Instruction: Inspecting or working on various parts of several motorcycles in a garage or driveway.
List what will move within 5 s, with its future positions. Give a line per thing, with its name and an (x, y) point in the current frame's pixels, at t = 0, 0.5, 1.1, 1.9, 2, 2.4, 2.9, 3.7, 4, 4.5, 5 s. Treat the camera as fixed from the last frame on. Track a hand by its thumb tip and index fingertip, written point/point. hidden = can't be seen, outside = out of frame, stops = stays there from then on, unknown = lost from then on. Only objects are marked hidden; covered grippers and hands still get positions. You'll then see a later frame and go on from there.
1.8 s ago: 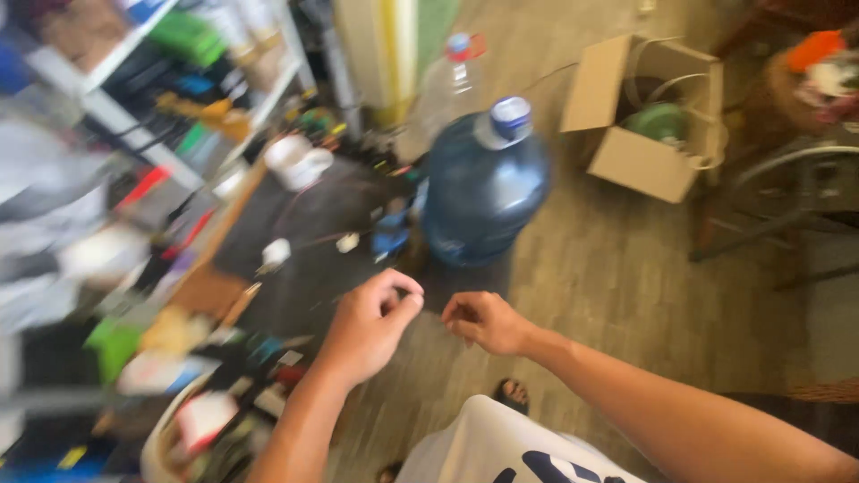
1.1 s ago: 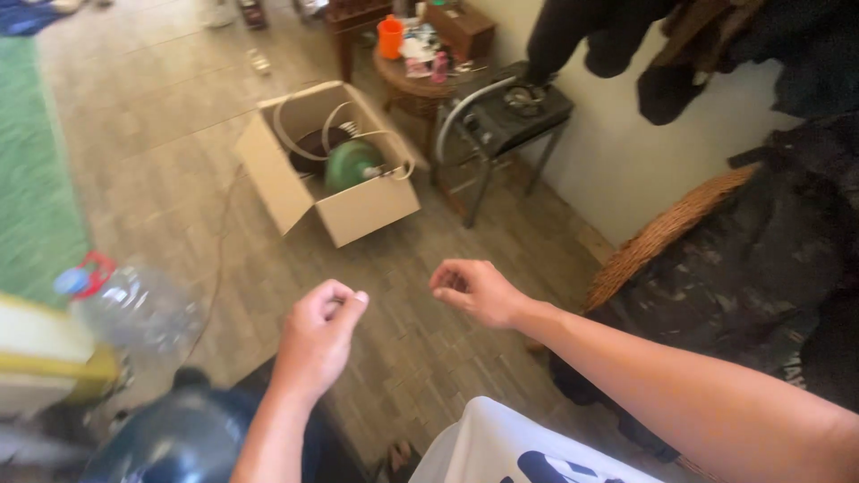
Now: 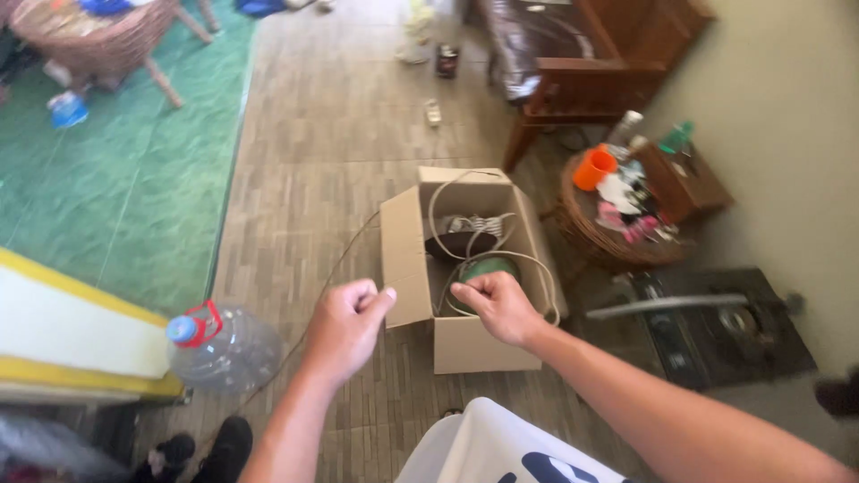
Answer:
left hand: (388, 291)/(357, 318) (293, 229)/(270, 250) (151, 158)/(129, 178) outside/(182, 7) outside outside outside outside outside outside outside
right hand: (454, 286)/(481, 310) (354, 207)/(386, 219) (228, 142)/(241, 166) (258, 7)/(275, 19) outside/(283, 6) outside outside outside outside outside outside

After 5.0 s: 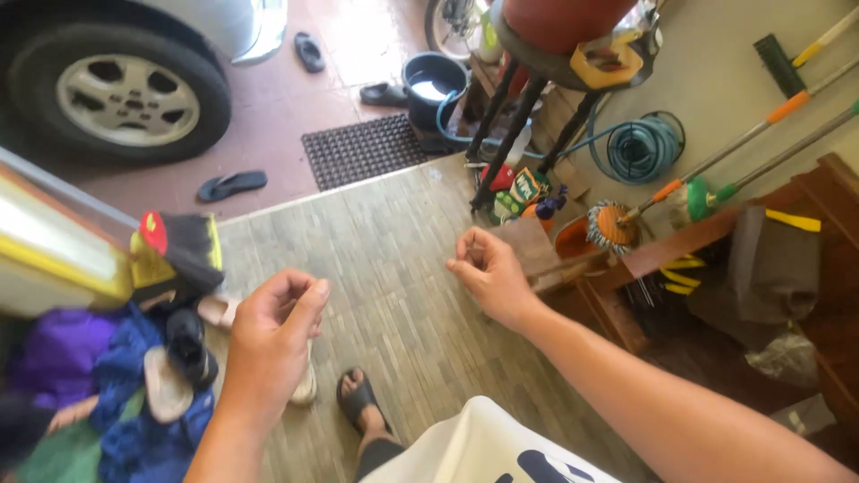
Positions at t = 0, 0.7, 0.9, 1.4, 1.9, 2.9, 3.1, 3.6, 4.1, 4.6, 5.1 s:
left hand: (324, 287)/(322, 300) (262, 21)/(260, 35) outside/(268, 11) outside outside outside outside outside outside outside outside
right hand: (448, 264)/(464, 265) (365, 76)/(376, 74) (360, 35)/(369, 32) outside outside outside outside outside outside outside outside

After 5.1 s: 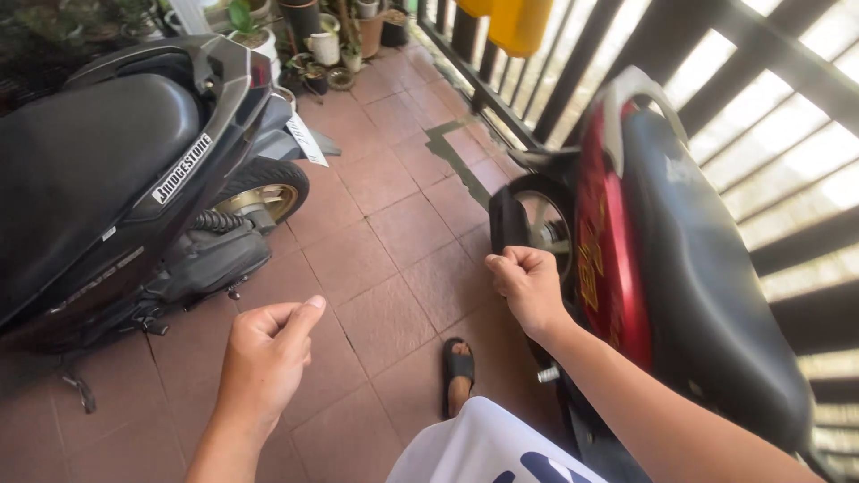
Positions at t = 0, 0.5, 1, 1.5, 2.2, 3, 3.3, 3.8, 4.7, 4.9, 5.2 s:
left hand: (317, 298)/(298, 347) (345, 95)/(344, 121) outside outside outside outside outside outside outside outside outside
right hand: (488, 260)/(512, 284) (456, 68)/(480, 79) outside outside outside outside outside outside outside (7, 6)/outside outside

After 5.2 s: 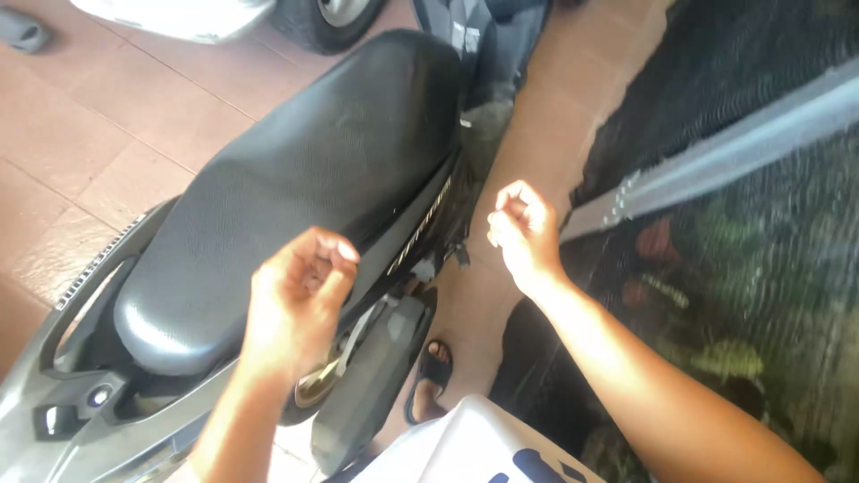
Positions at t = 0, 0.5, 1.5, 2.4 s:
left hand: (347, 265)/(350, 262) (367, 251)/(369, 256) outside outside
right hand: (493, 218)/(503, 214) (498, 190)/(513, 188) outside outside

